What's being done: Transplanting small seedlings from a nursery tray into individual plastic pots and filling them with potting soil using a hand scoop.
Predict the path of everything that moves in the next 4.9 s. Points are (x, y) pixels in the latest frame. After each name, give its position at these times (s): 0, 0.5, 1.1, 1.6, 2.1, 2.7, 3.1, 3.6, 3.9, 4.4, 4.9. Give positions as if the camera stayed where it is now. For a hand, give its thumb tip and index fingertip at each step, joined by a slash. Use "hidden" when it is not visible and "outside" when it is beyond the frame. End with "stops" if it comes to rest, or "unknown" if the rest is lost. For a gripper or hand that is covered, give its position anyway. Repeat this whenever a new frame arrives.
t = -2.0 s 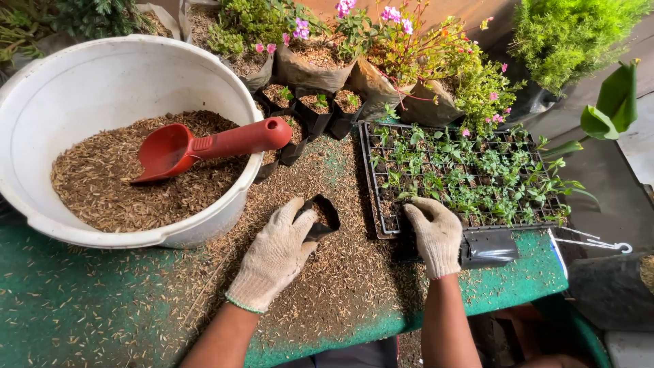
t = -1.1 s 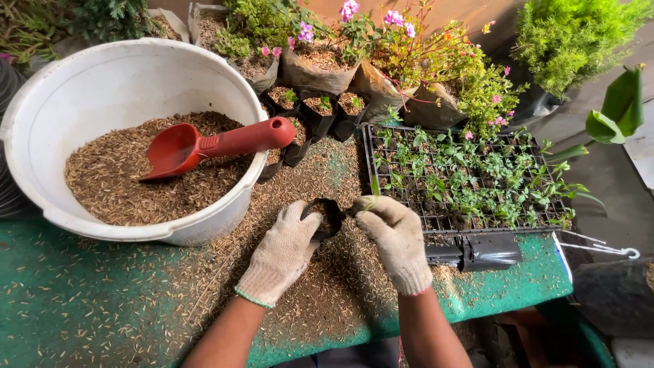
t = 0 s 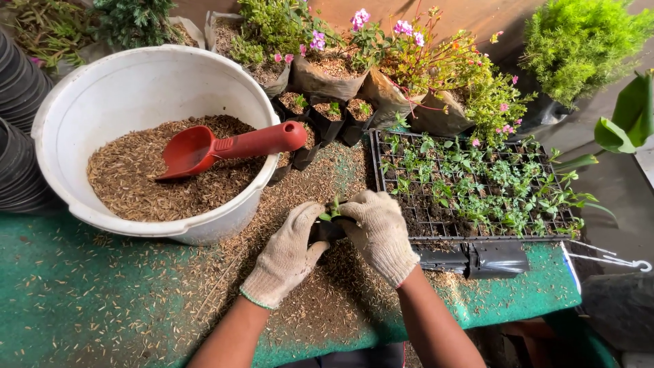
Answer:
red plastic hand scoop: (222, 148) (222, 148) (222, 148) (222, 148) (222, 148) (222, 148) (218, 147) (191, 119) (211, 152) (205, 160) (253, 126)
left hand: (326, 243)/(323, 205) (340, 253)/(321, 200) (335, 249)/(323, 207) (337, 248)/(323, 207) (330, 252)/(318, 203) (334, 254)/(319, 202) (329, 247)/(317, 205) (326, 249)/(317, 206) (334, 248)/(320, 207) stops
right hand: (344, 221)/(341, 214) (331, 221)/(331, 215) (334, 228)/(332, 220) (330, 225)/(330, 216) (333, 224)/(332, 216) (284, 168)/(300, 91) (233, 152)/(251, 128) (173, 127)/(223, 119) (203, 152)/(238, 130) (203, 160)/(229, 153) (269, 151)/(257, 127)

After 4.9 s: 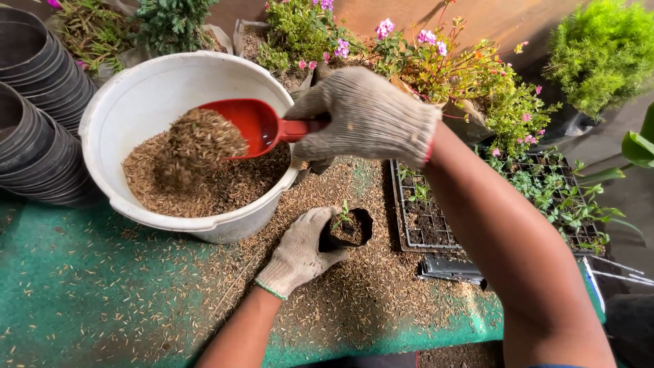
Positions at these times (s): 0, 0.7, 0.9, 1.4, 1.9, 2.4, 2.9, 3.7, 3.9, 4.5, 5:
red plastic hand scoop: (282, 130) (447, 197) (457, 221) (449, 247) (440, 243) (439, 243) (442, 245) (442, 246) (446, 245) (449, 227) (434, 215)
left hand: (350, 252)/(336, 209) (371, 263)/(348, 218) (371, 252)/(345, 226) (366, 245)/(355, 219) (361, 244)/(353, 224) (360, 246)/(354, 223) (360, 247)/(354, 223) (354, 248)/(350, 222) (358, 248)/(345, 221) (364, 247)/(355, 227) (362, 248)/(352, 231)
right hand: (296, 155)/(285, 131) (446, 221)/(437, 202) (458, 240)/(452, 217) (456, 261)/(447, 240) (449, 258)/(441, 243) (446, 259)/(440, 243) (442, 269)/(440, 247) (439, 267)/(439, 247) (444, 268)/(436, 246) (448, 250)/(444, 226) (456, 226)/(431, 219)

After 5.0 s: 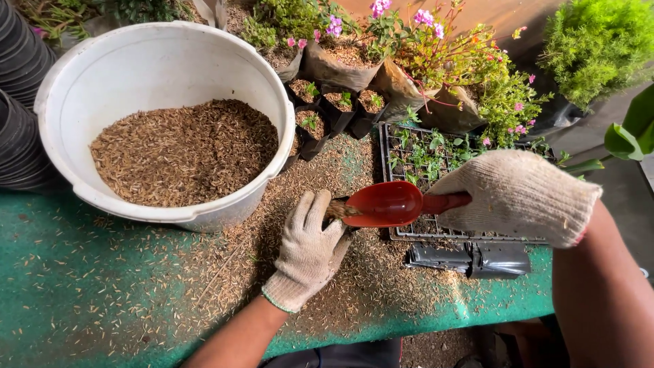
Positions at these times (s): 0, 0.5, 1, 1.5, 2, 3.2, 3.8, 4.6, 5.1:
red plastic hand scoop: (423, 203) (447, 192) (447, 175) (244, 115) (229, 142) (458, 200) (426, 212) (421, 210) (408, 216)
small green seedling: (344, 206) (344, 206) (344, 206) (344, 206) (344, 206) (344, 206) (344, 206) (348, 212) (342, 220)
left hand: (349, 236)/(340, 219) (353, 236)/(325, 209) (351, 234)/(332, 216) (352, 243)/(325, 192) (352, 233)/(345, 201) (350, 216)/(344, 207) (360, 241)/(328, 180) (349, 253)/(342, 195) (335, 259)/(343, 211)
right hand: (446, 215)/(421, 207) (463, 206)/(449, 192) (461, 193)/(448, 169) (239, 103)/(284, 111) (265, 147)/(265, 145) (465, 217)/(456, 198) (436, 224)/(432, 210) (461, 219)/(450, 219) (445, 216)/(434, 217)

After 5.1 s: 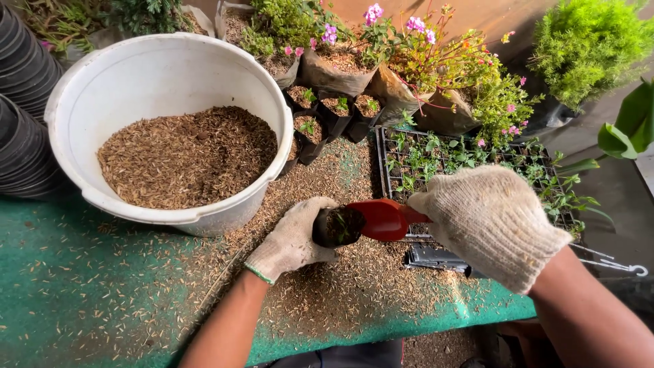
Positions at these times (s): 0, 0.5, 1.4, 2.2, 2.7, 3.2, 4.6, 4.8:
red plastic hand scoop: (405, 217) (414, 203) (236, 146) (242, 151) stops
small black plastic pot: (337, 227) (333, 222) (328, 222) (332, 215) (328, 217) (323, 218) (326, 211) (325, 211)
small green seedling: (340, 221) (337, 220) (330, 220) (334, 217) (327, 214) (325, 216) stops
left hand: (335, 260)/(342, 213) (341, 253)/(338, 205) (322, 248)/(321, 217) (321, 239)/(319, 194) (324, 238)/(322, 190) (328, 237)/(320, 186) (332, 237)/(314, 192) (334, 235)/(315, 193)
right hand: (440, 215)/(429, 216) (439, 206)/(446, 208) (248, 165)/(258, 149) (314, 236)/(338, 197) (324, 237)/(340, 188) (317, 239)/(320, 202) (317, 239)/(349, 188) (331, 248)/(341, 227)

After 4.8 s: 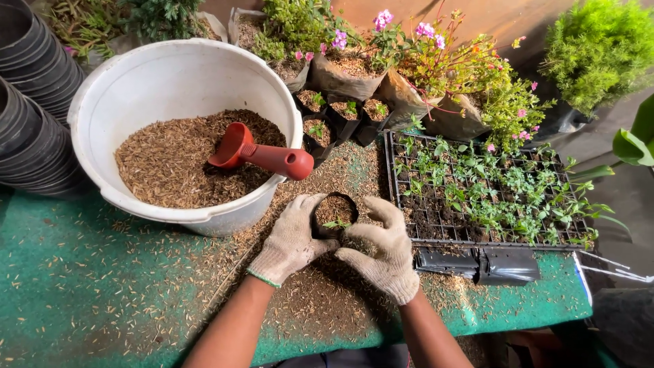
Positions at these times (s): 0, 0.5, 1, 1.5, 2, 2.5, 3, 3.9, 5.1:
small green seedling: (334, 224) (329, 223) (334, 220) (346, 208) (345, 205) (344, 215) (346, 210) (344, 222) (349, 207)
left hand: (342, 239)/(324, 197) (339, 246)/(331, 192) (347, 243)/(328, 194) (336, 241)/(334, 209) (335, 244)/(337, 204) (337, 251)/(336, 207) (325, 244)/(334, 211) (331, 245)/(324, 189) (351, 213)/(342, 196)
right hand: (340, 252)/(350, 232) (330, 243)/(349, 204) (339, 225)/(343, 215) (346, 208)/(350, 210) (346, 208)/(349, 205) (337, 237)/(346, 217) (329, 241)/(340, 212) (314, 248)/(348, 201) (324, 243)/(347, 207)

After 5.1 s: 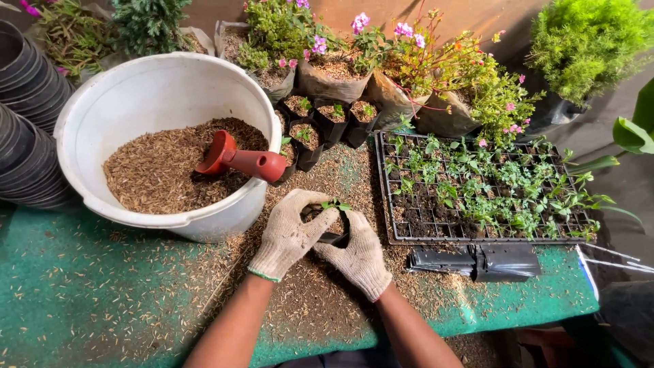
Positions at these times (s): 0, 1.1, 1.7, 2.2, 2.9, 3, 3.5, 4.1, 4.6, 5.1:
small black plastic pot: (329, 224) (329, 216) (323, 220) (327, 216) (342, 153) (341, 149) (340, 149) stops
small green seedling: (335, 206) (331, 211) (328, 216) (333, 212) (348, 144) (346, 140) stops
left hand: (336, 212)/(327, 196) (311, 208)/(319, 190) (312, 243)/(304, 212) (321, 239)/(305, 211) (342, 175)/(321, 153) (340, 171)/(319, 152) (340, 179)/(322, 158) (340, 184)/(325, 157) stops
right hand: (313, 244)/(335, 208) (317, 235)/(333, 199) (320, 242)/(338, 206) (319, 243)/(340, 205) (337, 171)/(357, 146) (335, 167)/(356, 144) (331, 173)/(357, 152) (327, 169)/(345, 157) (325, 164)/(341, 163) (328, 171)/(348, 150)

